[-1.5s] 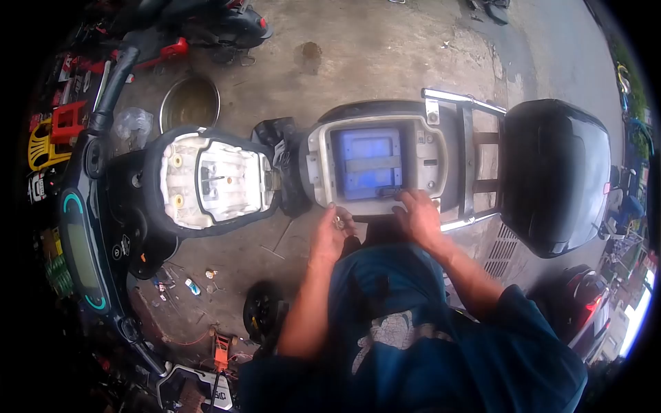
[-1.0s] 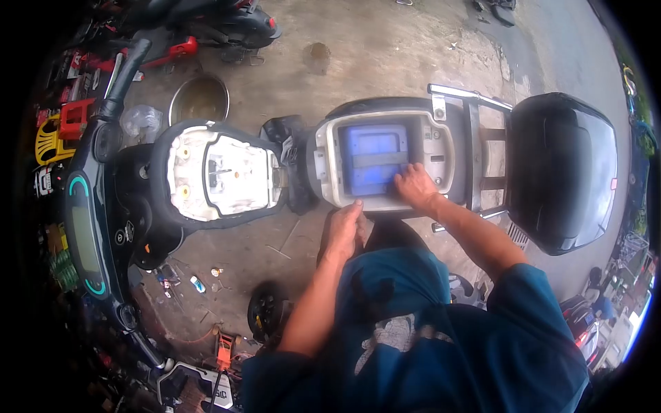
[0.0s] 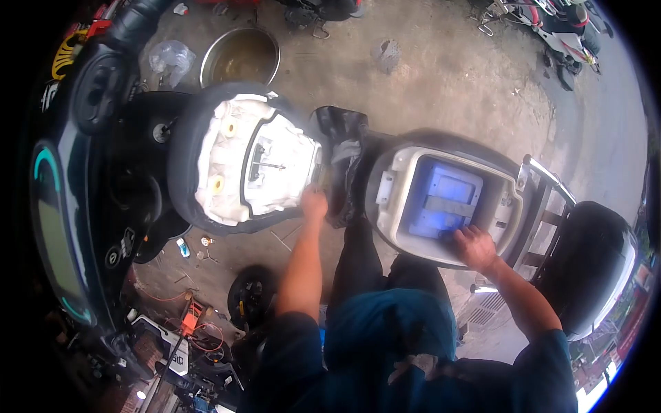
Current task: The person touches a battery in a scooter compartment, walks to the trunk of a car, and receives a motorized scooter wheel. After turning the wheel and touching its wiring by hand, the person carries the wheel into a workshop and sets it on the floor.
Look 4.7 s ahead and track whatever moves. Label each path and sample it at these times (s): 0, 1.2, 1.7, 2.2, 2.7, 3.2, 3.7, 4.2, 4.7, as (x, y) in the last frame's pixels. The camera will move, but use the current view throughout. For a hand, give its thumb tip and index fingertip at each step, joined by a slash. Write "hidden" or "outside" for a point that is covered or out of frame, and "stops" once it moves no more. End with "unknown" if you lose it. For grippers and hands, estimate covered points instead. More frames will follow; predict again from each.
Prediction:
left hand: (318, 192)/(320, 187) (450, 240)/(446, 240) (455, 241)/(450, 239) (461, 233)/(439, 237) (458, 233)/(443, 236) (448, 232)/(446, 235) (459, 255)/(454, 253) (392, 306)/(391, 303) (406, 310)/(405, 308)
right hand: (463, 246)/(460, 237) (469, 245)/(469, 239) (471, 245)/(469, 240) (474, 249)/(471, 241) (474, 252)/(471, 247) (475, 246)/(472, 240) (466, 245)/(467, 241) (460, 248)/(462, 241) (463, 241)/(463, 236)

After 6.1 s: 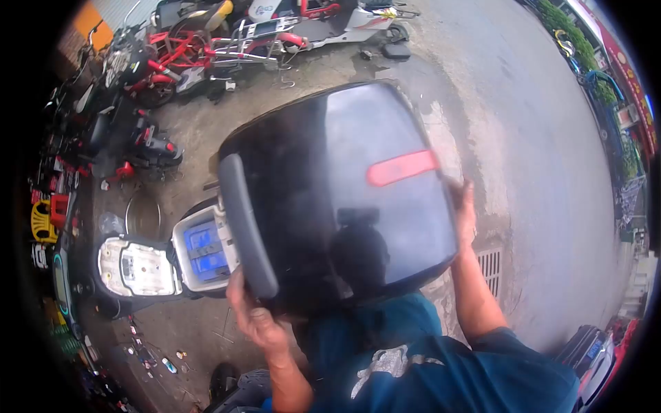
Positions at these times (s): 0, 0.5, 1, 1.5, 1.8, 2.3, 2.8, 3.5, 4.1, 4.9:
left hand: (251, 313)/(240, 270) (230, 305)/(216, 295) (266, 361)/(247, 371) (429, 222)/(430, 227) (362, 130)/(363, 136) (275, 115)/(274, 123) (282, 123)/(282, 128) (209, 157)/(215, 163) (197, 256)/(203, 265) (218, 271)/(221, 274)
right hand: (466, 186)/(440, 186) (433, 171)/(424, 171) (430, 192)/(430, 195) (407, 91)/(407, 97) (354, 68)/(355, 74) (287, 60)/(291, 63) (246, 77)/(250, 79) (166, 183)/(170, 186) (162, 224)/(164, 228) (202, 275)/(204, 280)

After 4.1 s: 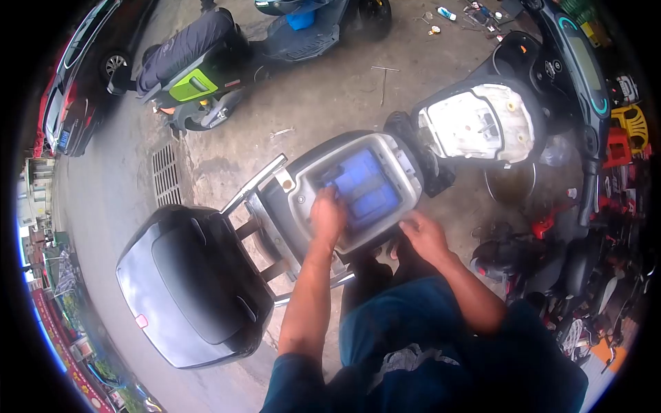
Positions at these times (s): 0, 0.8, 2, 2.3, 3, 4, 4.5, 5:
left hand: (342, 199)/(335, 189) (332, 178)/(331, 174) (340, 171)/(337, 168) (341, 173)/(338, 169) (345, 173)/(342, 174) (342, 173)/(337, 169) stops
right hand: (403, 225)/(404, 219) (350, 167)/(348, 161) (351, 164)/(347, 157) (350, 164)/(345, 157) stops

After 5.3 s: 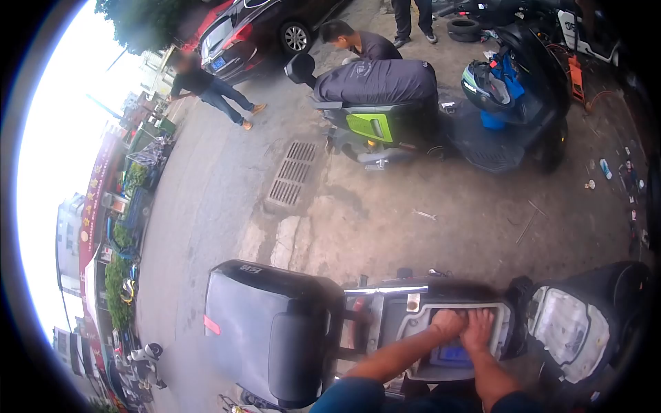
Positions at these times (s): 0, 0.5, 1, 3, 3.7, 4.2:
left hand: (460, 323)/(456, 320) (453, 325)/(456, 313) outside (238, 347)/(240, 350) (192, 267)/(194, 268) (200, 249)/(202, 248)
right hand: (464, 318)/(469, 311) (466, 320)/(470, 314) (467, 317)/(472, 308) (258, 272)/(261, 275) (248, 266)/(248, 267) (217, 167)/(225, 161)

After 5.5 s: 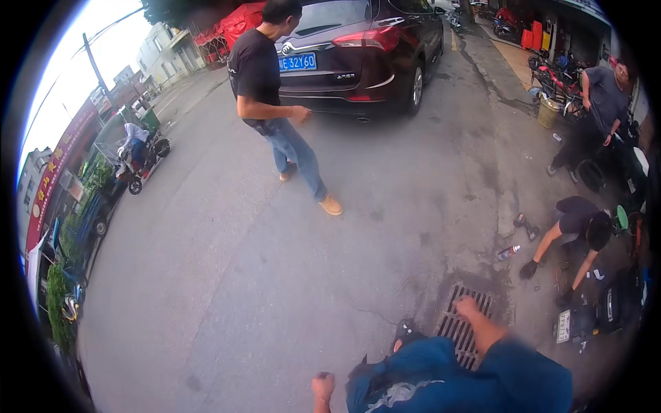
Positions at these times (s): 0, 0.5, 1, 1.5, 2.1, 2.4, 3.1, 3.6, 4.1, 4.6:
left hand: (331, 376)/(329, 376) (322, 335)/(321, 338) (300, 218)/(300, 222) (333, 211)/(335, 216) (308, 204)/(308, 207) (300, 187)/(300, 190) (318, 159)/(318, 163) (316, 146)/(315, 151) (302, 123)/(303, 125) (307, 131)/(308, 134)
right hand: (455, 306)/(459, 303) (366, 218)/(369, 216) (440, 267)/(444, 268) (416, 146)/(421, 150) (399, 186)/(402, 188) (408, 205)/(409, 204) (394, 131)/(394, 132) (387, 129)/(387, 130) (375, 135)/(375, 136) (374, 112)/(373, 113)

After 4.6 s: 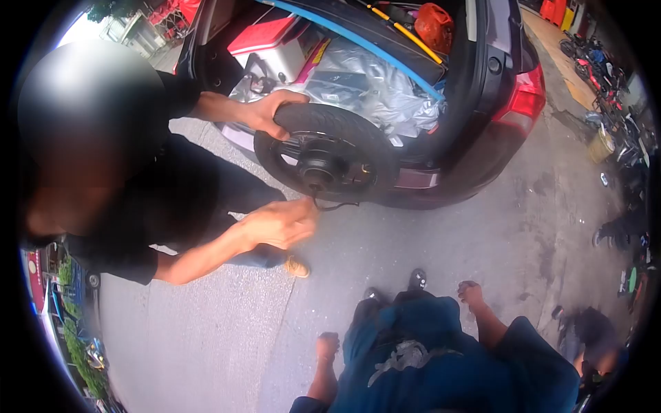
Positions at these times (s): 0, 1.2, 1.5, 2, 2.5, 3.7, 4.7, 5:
black motorized scooter wheel with cable: (324, 157) (324, 157) (324, 157) (324, 157) (332, 181) (334, 182) (309, 226) (307, 227)
left hand: (336, 336)/(337, 338) (339, 326)/(341, 328) (340, 322)/(341, 323) (307, 237)/(279, 229) (316, 217)/(287, 208) (309, 217)/(296, 215) (308, 213)/(312, 216) (308, 213)/(306, 213)
right hand: (462, 288)/(459, 286) (464, 283)/(462, 284) (463, 282)/(463, 283) (468, 286)/(468, 287) (478, 294)/(476, 294) (464, 289)/(462, 287) (468, 240)/(465, 241) (471, 227)/(468, 229)

